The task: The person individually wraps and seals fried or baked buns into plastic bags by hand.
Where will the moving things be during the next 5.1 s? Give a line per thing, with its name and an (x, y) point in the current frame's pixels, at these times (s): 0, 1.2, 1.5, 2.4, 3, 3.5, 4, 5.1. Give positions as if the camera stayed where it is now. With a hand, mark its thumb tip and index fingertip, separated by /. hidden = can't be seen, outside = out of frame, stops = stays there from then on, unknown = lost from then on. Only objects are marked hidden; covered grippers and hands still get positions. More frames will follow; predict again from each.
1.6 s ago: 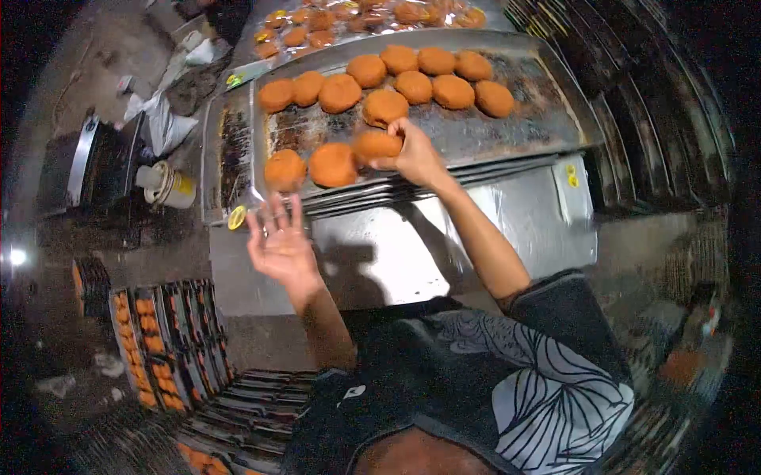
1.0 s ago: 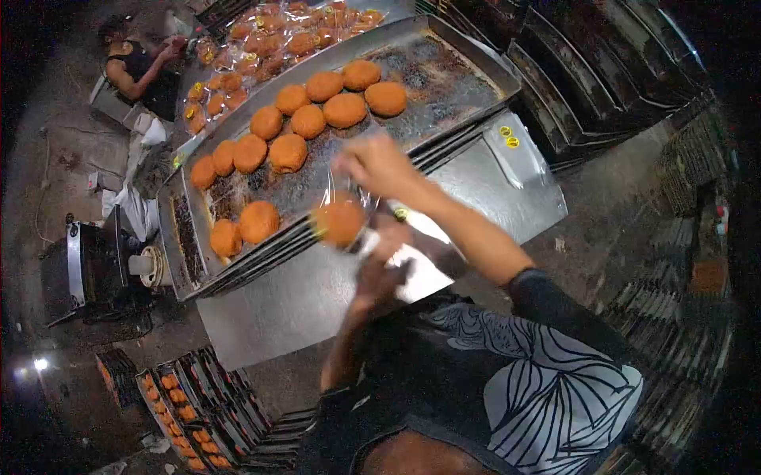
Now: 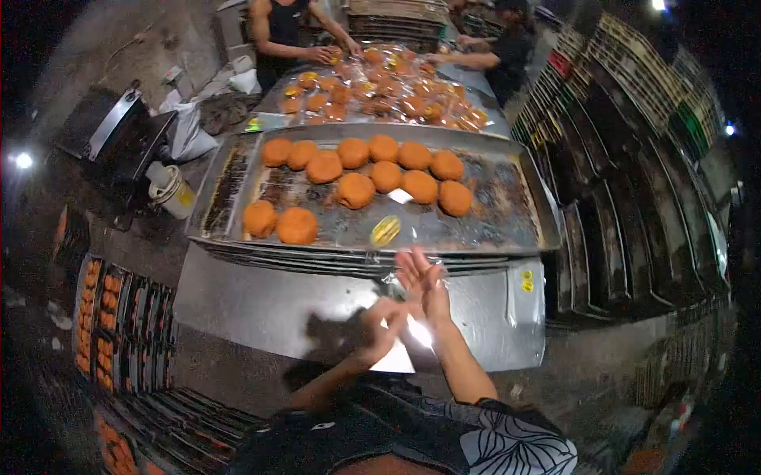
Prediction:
round orange bun: (277, 151) (308, 236) (401, 235) hidden hidden hidden hidden hidden
round orange bun: (323, 166) (323, 166) (323, 166) (323, 166) (353, 239) (344, 248) hidden hidden
round orange bun: (302, 154) (302, 154) (302, 154) (302, 154) (302, 154) (302, 154) (302, 154) (337, 218)
clear plastic bag with yellow label: (401, 247) (300, 215) (407, 223) hidden hidden hidden hidden hidden
clear plastic bag with yellow label: hidden hidden hidden (417, 284) (254, 234) (347, 241) hidden hidden
left hand: (396, 314)/(398, 308) (314, 248)/(322, 239) (403, 328)/(401, 318) (426, 331)/(425, 328) (240, 236)/(245, 220) (369, 283)/(382, 275) (404, 334)/(406, 331) (250, 237)/(250, 224)
right hand: (431, 275)/(406, 267) (315, 254)/(358, 210) (429, 197)/(428, 199) (441, 291)/(426, 287) (336, 240)/(359, 208) (389, 242)/(392, 227) (409, 351)/(410, 343) (304, 223)/(311, 206)

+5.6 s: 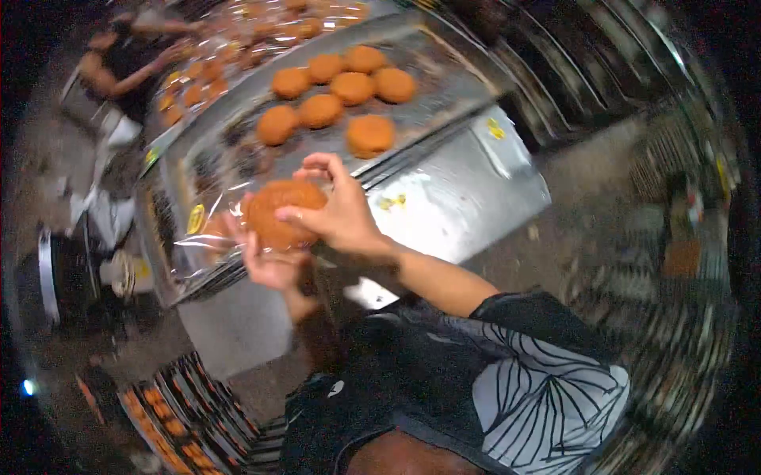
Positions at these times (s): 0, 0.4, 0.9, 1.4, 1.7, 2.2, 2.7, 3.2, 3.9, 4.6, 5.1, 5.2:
round orange bun: (285, 214) (348, 190) hidden hidden hidden hidden hidden hidden hidden hidden hidden hidden
round orange bun: (370, 135) (370, 135) (370, 135) (370, 135) (359, 139) (329, 162) (324, 179) (387, 200) hidden hidden hidden hidden
round orange bun: (320, 110) (320, 110) (320, 110) (320, 110) (320, 110) (320, 110) (320, 110) (320, 110) (320, 110) (320, 110) (308, 109) (290, 129)
clear plastic bag with yellow label: (240, 222) (367, 183) hidden hidden hidden hidden hidden hidden hidden hidden hidden hidden
clear plastic bag with yellow label: hidden hidden (423, 213) (432, 137) (264, 219) (240, 224) (238, 239) (344, 167) hidden hidden hidden hidden
clear plastic bag with yellow label: hidden hidden hidden hidden hidden hidden hidden hidden (408, 220) (429, 194) (210, 266) (197, 288)
left hand: (247, 235)/(244, 203) (406, 217)/(401, 213) (426, 228)/(427, 231) (442, 211)/(428, 200) (257, 228)/(255, 211) (221, 237)/(230, 218) (221, 253)/(225, 228) (346, 189)/(320, 171) (441, 241)/(437, 236) (472, 227)/(469, 221) (196, 288)/(196, 263) (184, 301)/(183, 280)
right hand: (283, 214)/(308, 163) (401, 159)/(395, 153) (444, 248)/(442, 246) (471, 147)/(435, 137) (353, 153)/(348, 134) (355, 165)/(350, 142) (332, 205)/(330, 139) (392, 229)/(427, 147) (425, 154)/(420, 113) (455, 190)/(434, 197) (309, 118)/(305, 109) (294, 139)/(287, 123)

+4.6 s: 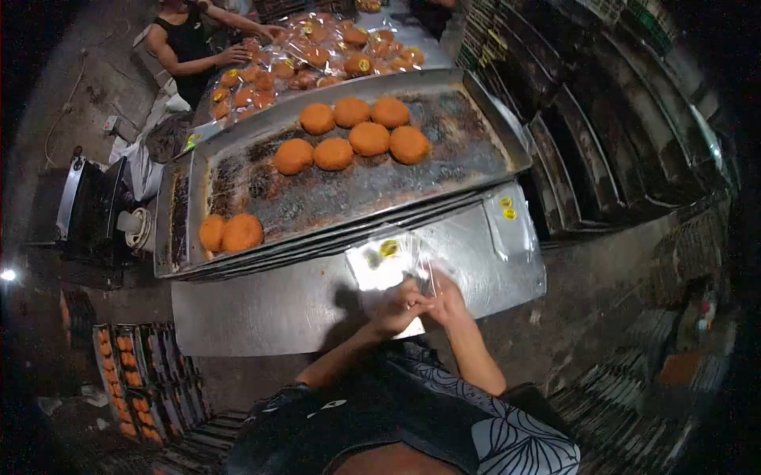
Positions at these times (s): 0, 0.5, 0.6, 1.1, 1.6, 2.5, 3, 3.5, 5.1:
round orange bun: (333, 153) (324, 150) (294, 168) (313, 226) hidden hidden hidden hidden hidden
round orange bun: (369, 139) (369, 139) (369, 139) (369, 139) (369, 139) (369, 139) (281, 213) (358, 198) hidden
round orange bun: (409, 145) (409, 145) (409, 145) (409, 145) (409, 145) (409, 145) (409, 145) (409, 145) (398, 129)
clear plastic bag with yellow label: (407, 261) (201, 262) (186, 275) (312, 219) hidden hidden hidden hidden hidden
clear plastic bag with yellow label: hidden hidden hidden hidden hidden (295, 205) (241, 212) (358, 193) hidden
clear plastic bag with yellow label: hidden hidden hidden hidden hidden hidden hidden (375, 280) (210, 243)
left hand: (428, 306)/(427, 300) (179, 277)/(187, 257) (168, 283)/(174, 265) (318, 246)/(340, 237) (447, 292)/(445, 289) (307, 205)/(315, 195) (242, 222)/(247, 200) (381, 299)/(378, 292) (198, 255)/(206, 235)
right hand: (428, 265)/(408, 267) (320, 159)/(320, 149) (293, 180)/(291, 163) (329, 270)/(345, 240) (446, 253)/(444, 245) (340, 212)/(336, 209) (278, 235)/(268, 192) (355, 172)/(357, 159) (388, 144)/(396, 126)

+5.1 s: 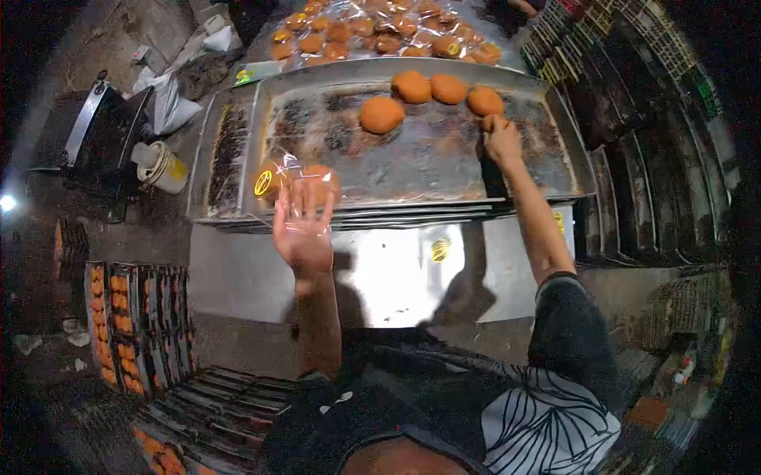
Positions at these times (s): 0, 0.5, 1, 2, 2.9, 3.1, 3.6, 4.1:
round orange bun: (493, 123) (378, 231) (531, 112) hidden hidden hidden hidden hidden
round orange bun: (382, 114) (382, 114) (382, 114) (382, 114) (348, 190) (458, 166) hidden hidden
clear plastic bag with yellow label: (291, 194) (354, 182) (527, 106) hidden hidden hidden hidden hidden
clear plastic bag with yellow label: hidden hidden (449, 270) (345, 214) (361, 191) (477, 165) hidden hidden
clear plastic bag with yellow label: hidden hidden hidden hidden hidden hidden (473, 267) (459, 259)
left hand: (277, 206)/(287, 183) (343, 216)/(366, 191) (474, 303)/(472, 295) (326, 215)/(345, 204) (381, 224)/(390, 217) (464, 310)/(464, 299) (480, 297)/(481, 293) (441, 277)/(441, 272)
right hand: (482, 135)/(493, 120) (379, 247)/(402, 201) (528, 129)/(541, 113) (391, 231)/(379, 201) (416, 244)/(445, 211) (509, 140)/(505, 134) (472, 311)/(465, 306) (460, 294)/(464, 299)

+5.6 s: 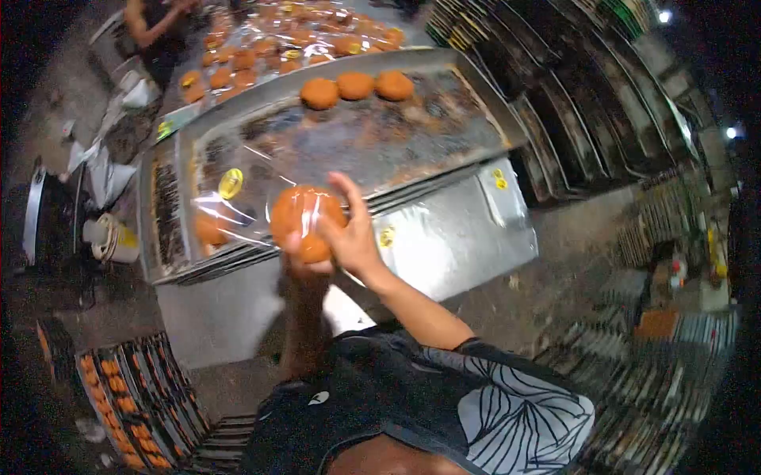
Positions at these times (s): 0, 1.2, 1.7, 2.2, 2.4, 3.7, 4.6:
round orange bun: (354, 85) (354, 85) (354, 85) (332, 109) (304, 182) hidden hidden
clear plastic bag with yellow label: hidden (408, 245) (402, 143) (189, 218) (215, 209) hidden hidden
left hand: (296, 238)/(309, 210) (423, 269)/(420, 268) (416, 228)/(425, 209) (185, 224)/(182, 211) (219, 209)/(214, 197) (439, 267)/(432, 264) (424, 230)/(419, 227)
right hand: (315, 221)/(341, 177) (433, 278)/(433, 277) (445, 157)/(416, 140) (333, 124)/(327, 102) (315, 201)/(310, 150) (442, 278)/(437, 268) (439, 244)/(436, 235)

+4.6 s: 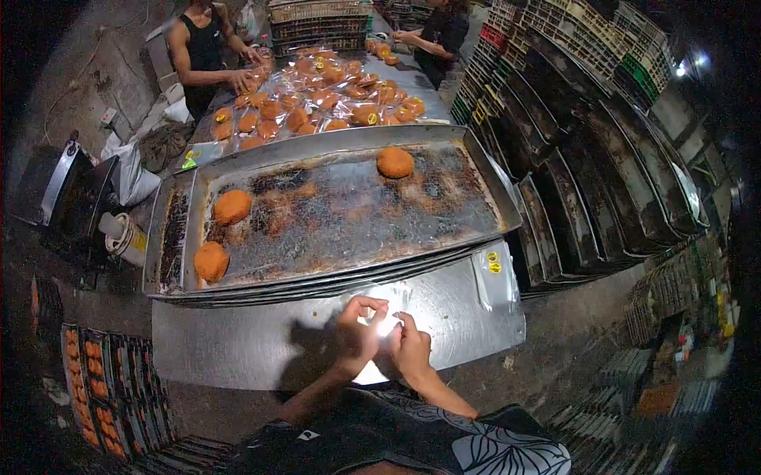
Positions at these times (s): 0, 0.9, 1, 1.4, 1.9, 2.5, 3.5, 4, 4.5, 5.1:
round orange bun: (395, 163) (295, 210) (234, 271) (269, 288) hidden hidden hidden hidden hidden hidden
round orange bun: (212, 261) (212, 261) (212, 261) (212, 261) (212, 261) (212, 261) (239, 280) hidden hidden hidden
clear plastic bag with yellow label: (383, 311) (177, 295) (189, 284) (257, 277) hidden hidden hidden hidden hidden hidden
clear plastic bag with yellow label: hidden hidden hidden hidden hidden (333, 300) (217, 260) hidden hidden hidden
clear plastic bag with yellow label: hidden hidden hidden hidden hidden hidden hidden (373, 321) (380, 319) (147, 312)
left hand: (383, 309)/(377, 305) (168, 300)/(173, 283) (180, 294)/(184, 275) (253, 301)/(274, 277) (373, 361)/(376, 354) (348, 347)/(345, 340) (230, 298)/(230, 276) (381, 359)/(376, 351) (396, 361)/(395, 357) (131, 320)/(135, 308)
right hand: (398, 324)/(398, 315) (290, 216)/(299, 194) (243, 267)/(241, 232) (286, 304)/(309, 268) (360, 301)/(366, 291) (356, 314)/(339, 301) (231, 309)/(245, 261) (323, 246)/(336, 211) (398, 358)/(397, 347) (219, 225)/(213, 196)

